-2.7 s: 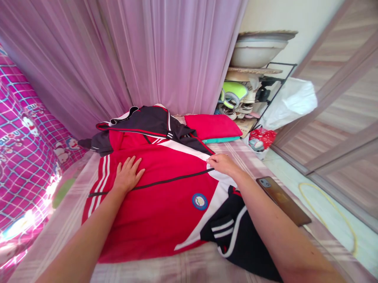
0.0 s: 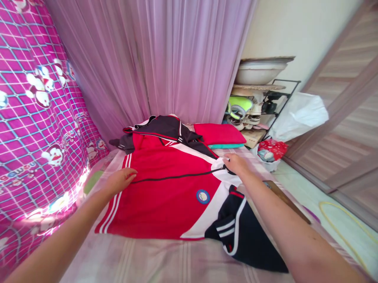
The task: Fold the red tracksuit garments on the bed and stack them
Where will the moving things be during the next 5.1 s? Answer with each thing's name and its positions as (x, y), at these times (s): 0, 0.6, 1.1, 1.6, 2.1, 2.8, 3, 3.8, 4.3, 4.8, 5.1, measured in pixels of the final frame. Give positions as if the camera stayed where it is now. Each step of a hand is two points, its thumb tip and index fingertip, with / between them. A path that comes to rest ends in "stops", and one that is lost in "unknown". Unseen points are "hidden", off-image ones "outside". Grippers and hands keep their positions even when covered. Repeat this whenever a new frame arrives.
red, white and black tracksuit jacket with blue badge: (174, 189) (174, 190) (181, 183) (180, 183) (179, 183) (180, 181) (181, 182) (183, 184) (185, 183) (178, 186) (179, 185)
left hand: (135, 175)/(137, 174) (138, 152)/(137, 151) (150, 159)/(148, 150) (143, 185)/(144, 176) (128, 190)/(122, 193) (121, 191)/(123, 191) (122, 191)/(124, 192) (122, 192)/(125, 193) (131, 193)/(125, 198) (121, 195)/(114, 201) (122, 192)/(117, 199)
right hand: (224, 159)/(222, 156) (211, 152)/(210, 152) (209, 156)/(210, 149) (211, 187)/(210, 178) (213, 187)/(211, 179) (234, 172)/(232, 168) (228, 175)/(231, 172) (238, 175)/(239, 178) (238, 176)/(239, 178) (235, 173)/(236, 168) (241, 178)/(250, 179)

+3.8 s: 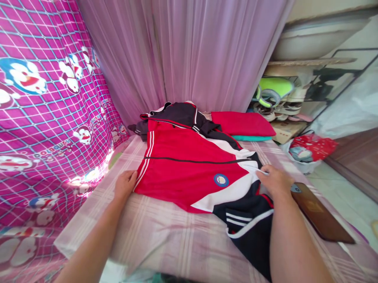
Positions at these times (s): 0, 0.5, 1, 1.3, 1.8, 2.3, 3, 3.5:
red, white and black tracksuit jacket with blue badge: (192, 172) (195, 171) (187, 173) (188, 172) (189, 174) (186, 175) (184, 174) (186, 171)
left hand: (136, 172)/(139, 173) (143, 173)/(138, 177) (135, 174)/(129, 178) (136, 171)/(132, 177) (135, 174)/(133, 177) (133, 176)/(129, 179) (175, 178)/(177, 173) (182, 188)/(187, 184)
right hand: (257, 171)/(258, 173) (257, 172)/(258, 173) (254, 168)/(256, 163) (261, 175)/(272, 177) (264, 187)/(272, 177) (208, 178)/(207, 166) (195, 142)/(193, 142) (186, 128)/(187, 129)

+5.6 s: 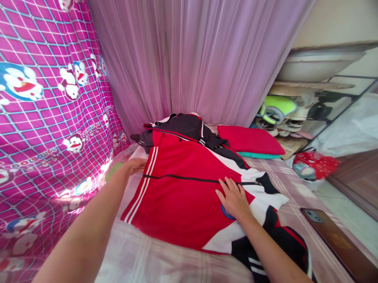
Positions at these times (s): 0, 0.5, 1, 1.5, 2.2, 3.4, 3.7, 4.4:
left hand: (149, 161)/(148, 161) (149, 159)/(149, 157) (150, 160)/(149, 162) (169, 175)/(170, 166) (179, 186)/(178, 173) stops
right hand: (218, 189)/(219, 179) (218, 189)/(220, 179) (218, 189)/(220, 179) (218, 189)/(220, 178) (233, 184)/(237, 176) (241, 157)/(241, 156) (243, 158)/(241, 154) (263, 190)/(263, 195)

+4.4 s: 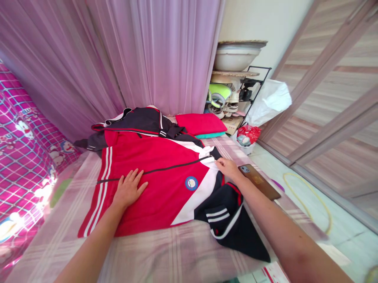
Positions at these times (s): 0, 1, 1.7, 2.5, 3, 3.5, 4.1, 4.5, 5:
left hand: (145, 182)/(143, 170) (132, 210)/(132, 211) (115, 232)/(111, 236) (147, 213)/(152, 196) (148, 206)/(151, 193) (149, 208)/(152, 193) (149, 208)/(153, 193) (150, 208)/(153, 195) (150, 209)/(152, 191)
right hand: (215, 163)/(216, 167) (181, 214)/(179, 210) (187, 224)/(185, 224) (172, 192)/(169, 182) (152, 148)/(149, 143) unknown

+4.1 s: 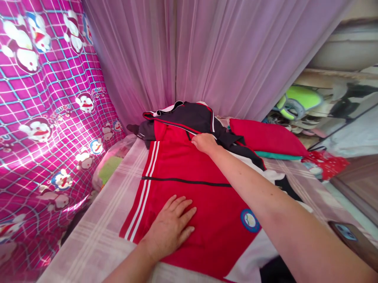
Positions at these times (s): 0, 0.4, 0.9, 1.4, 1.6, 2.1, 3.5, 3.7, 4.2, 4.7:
red, white and black tracksuit jacket with blue badge: (204, 198) (205, 195) (206, 196) (207, 193) (207, 193) (211, 193) (211, 189) (212, 189) (212, 196) (209, 193)
left hand: (191, 227)/(197, 210) (193, 228)/(197, 211) (191, 227)/(196, 206) (191, 221)/(190, 219) (186, 234)/(183, 227) (165, 230)/(165, 226) (152, 217)/(154, 211) (152, 213)/(151, 211) (138, 230)/(144, 226) (167, 225)/(166, 214)
right hand: (192, 141)/(193, 143) (195, 126)/(196, 127) (205, 139)/(203, 138) (213, 174)/(210, 175) (222, 223)/(220, 225) (229, 245)/(223, 244) (226, 227)/(222, 224) (228, 228)/(225, 228) (233, 244)/(227, 243) unknown

